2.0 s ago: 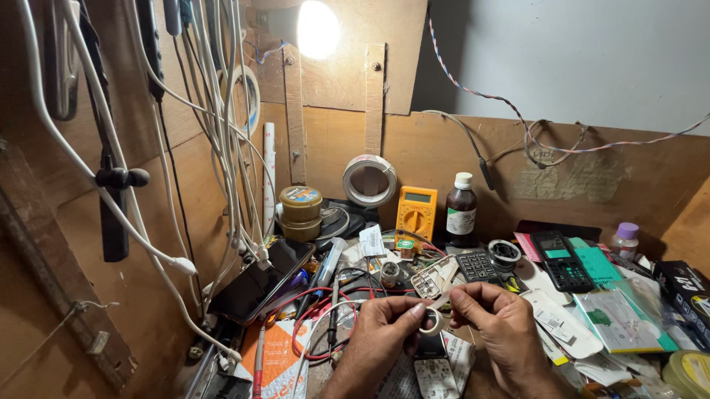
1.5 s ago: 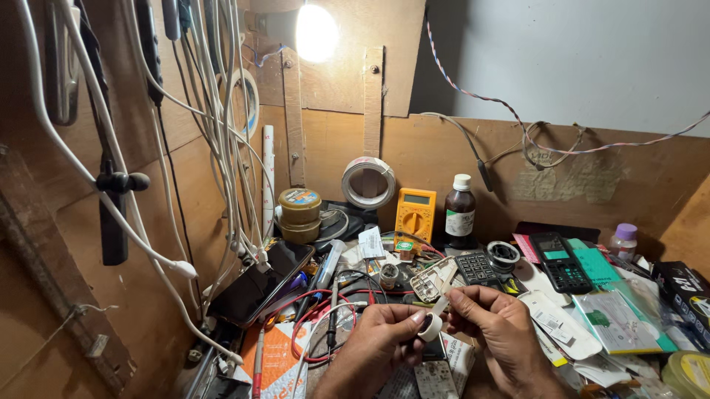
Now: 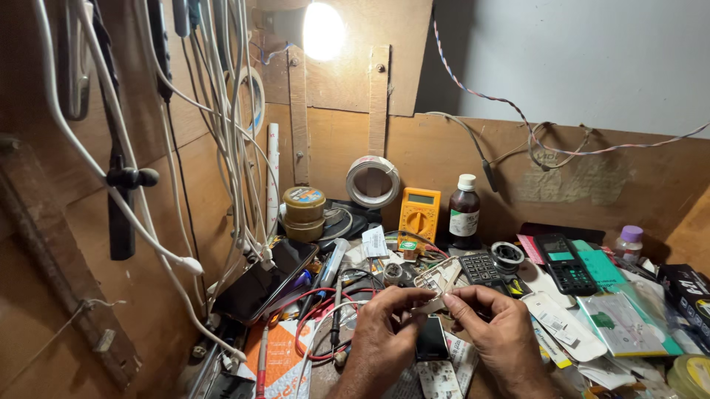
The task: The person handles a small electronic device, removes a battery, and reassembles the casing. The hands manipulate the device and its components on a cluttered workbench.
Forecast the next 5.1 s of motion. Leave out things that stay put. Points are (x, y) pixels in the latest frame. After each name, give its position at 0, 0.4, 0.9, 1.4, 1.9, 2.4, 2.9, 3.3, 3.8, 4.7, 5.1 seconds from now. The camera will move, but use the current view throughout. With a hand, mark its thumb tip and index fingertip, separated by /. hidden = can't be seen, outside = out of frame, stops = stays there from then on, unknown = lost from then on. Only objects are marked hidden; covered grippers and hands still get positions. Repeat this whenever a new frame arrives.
left hand: (421, 318)/(431, 298) (433, 311)/(428, 306) (434, 319)/(429, 307) (430, 316)/(425, 312) (431, 320)/(427, 319) (431, 312)/(434, 312) (418, 294)/(422, 295) stops
right hand: (451, 301)/(446, 300) (447, 303)/(441, 301) (446, 304)/(439, 303) (444, 306)/(440, 306) (445, 307)/(442, 308) (453, 299)/(452, 300) (492, 284)/(479, 278) (489, 287)/(484, 287) (477, 295)/(474, 293) (481, 286)/(491, 294) (470, 289)/(472, 281)

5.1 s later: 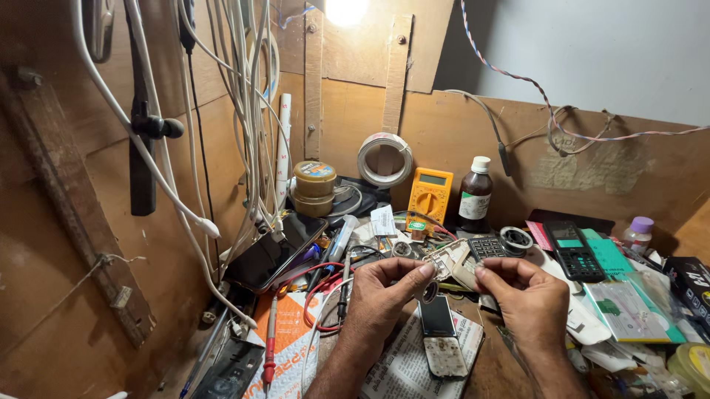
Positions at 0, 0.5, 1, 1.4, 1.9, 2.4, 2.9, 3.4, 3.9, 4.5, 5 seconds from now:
small roll of clear tape: (428, 290) (429, 291) (432, 289) (432, 290) (432, 290) (437, 290) (437, 274) (440, 277) (434, 292) (417, 287) (414, 289)
left hand: (429, 271)/(431, 272) (428, 269)/(433, 271) (431, 271)/(435, 269) (431, 272)/(435, 272) (433, 272)/(436, 271) (432, 273)/(438, 271) (439, 285)/(427, 264) (437, 298)/(422, 244) (442, 308)/(433, 257) (432, 286)/(414, 245) (435, 292)/(418, 248)
right hand: (481, 271)/(483, 264) (491, 261)/(495, 278) (494, 273)/(484, 269) (480, 282)/(486, 294) (496, 273)/(496, 292) (435, 310)/(437, 273) (445, 293)/(446, 271) (465, 272)/(454, 261) (457, 282)/(453, 279) (460, 278)/(456, 275) (444, 296)/(447, 282)

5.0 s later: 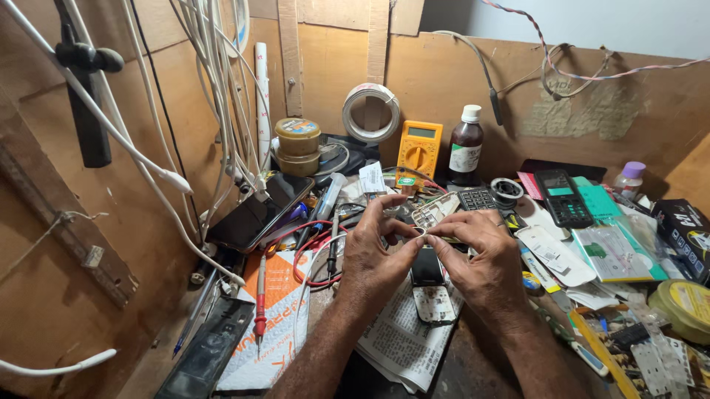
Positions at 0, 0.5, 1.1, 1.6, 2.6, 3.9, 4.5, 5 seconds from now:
small roll of clear tape: (399, 241) (399, 243) (396, 247) (369, 223) (383, 237) (385, 238) (388, 238) (385, 232)
short strip of clear tape: hidden hidden hidden (447, 224) (426, 229) (427, 234) (428, 236) (438, 260)
left hand: (421, 242)/(402, 199) (421, 244)/(408, 199) (426, 244)/(411, 199) (362, 221)/(354, 199) (414, 231)/(397, 201) (415, 233)/(385, 201) (419, 234)/(391, 203) (405, 228)/(397, 210)
right hand: (430, 245)/(433, 232) (433, 245)/(435, 239) (435, 241)/(442, 237) (468, 220)/(454, 227) (457, 215)/(428, 230) (438, 236)/(436, 232) (439, 233)/(438, 237) (445, 262)/(443, 264)

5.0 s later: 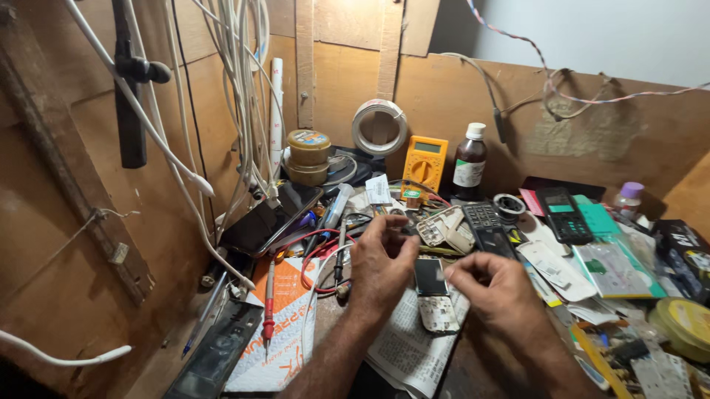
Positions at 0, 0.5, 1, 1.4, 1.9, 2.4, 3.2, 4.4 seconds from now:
short strip of clear tape: (443, 273) (445, 292) (444, 298) (445, 300) (452, 293) (448, 294) (436, 298) hidden
left hand: (412, 241)/(405, 223) (415, 308)/(417, 289) (421, 362)/(427, 320) (410, 363)/(427, 318) (410, 340)/(429, 327) (411, 335)/(433, 319) (412, 334)/(433, 309) (424, 340)/(429, 307)
right hand: (450, 275)/(447, 277) (453, 291)/(454, 297) (455, 301)/(454, 303) (457, 304)/(455, 304) (466, 293)/(463, 295) (459, 293)/(460, 297) (451, 309)/(456, 304) (459, 288)/(456, 290)

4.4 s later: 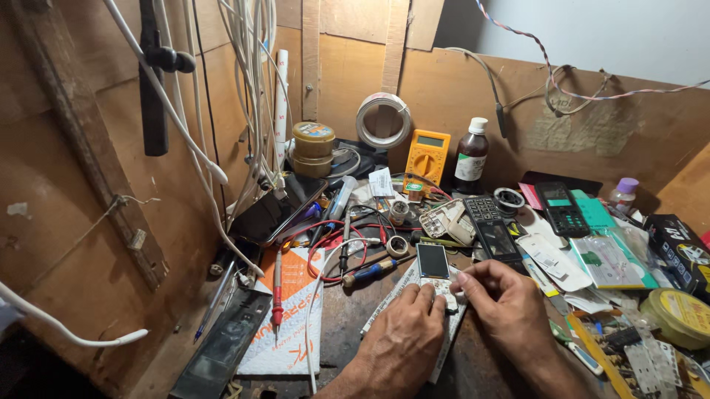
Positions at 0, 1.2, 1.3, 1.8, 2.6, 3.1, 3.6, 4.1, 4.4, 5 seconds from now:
right hand: (463, 277)/(460, 279) (460, 276)/(462, 263) (459, 296)/(451, 278) (455, 308)/(443, 281) (457, 312)/(442, 282) (457, 311)/(442, 280) (455, 308)/(445, 283) (461, 307)/(450, 283) (455, 305)/(444, 276) (456, 309)/(442, 282)

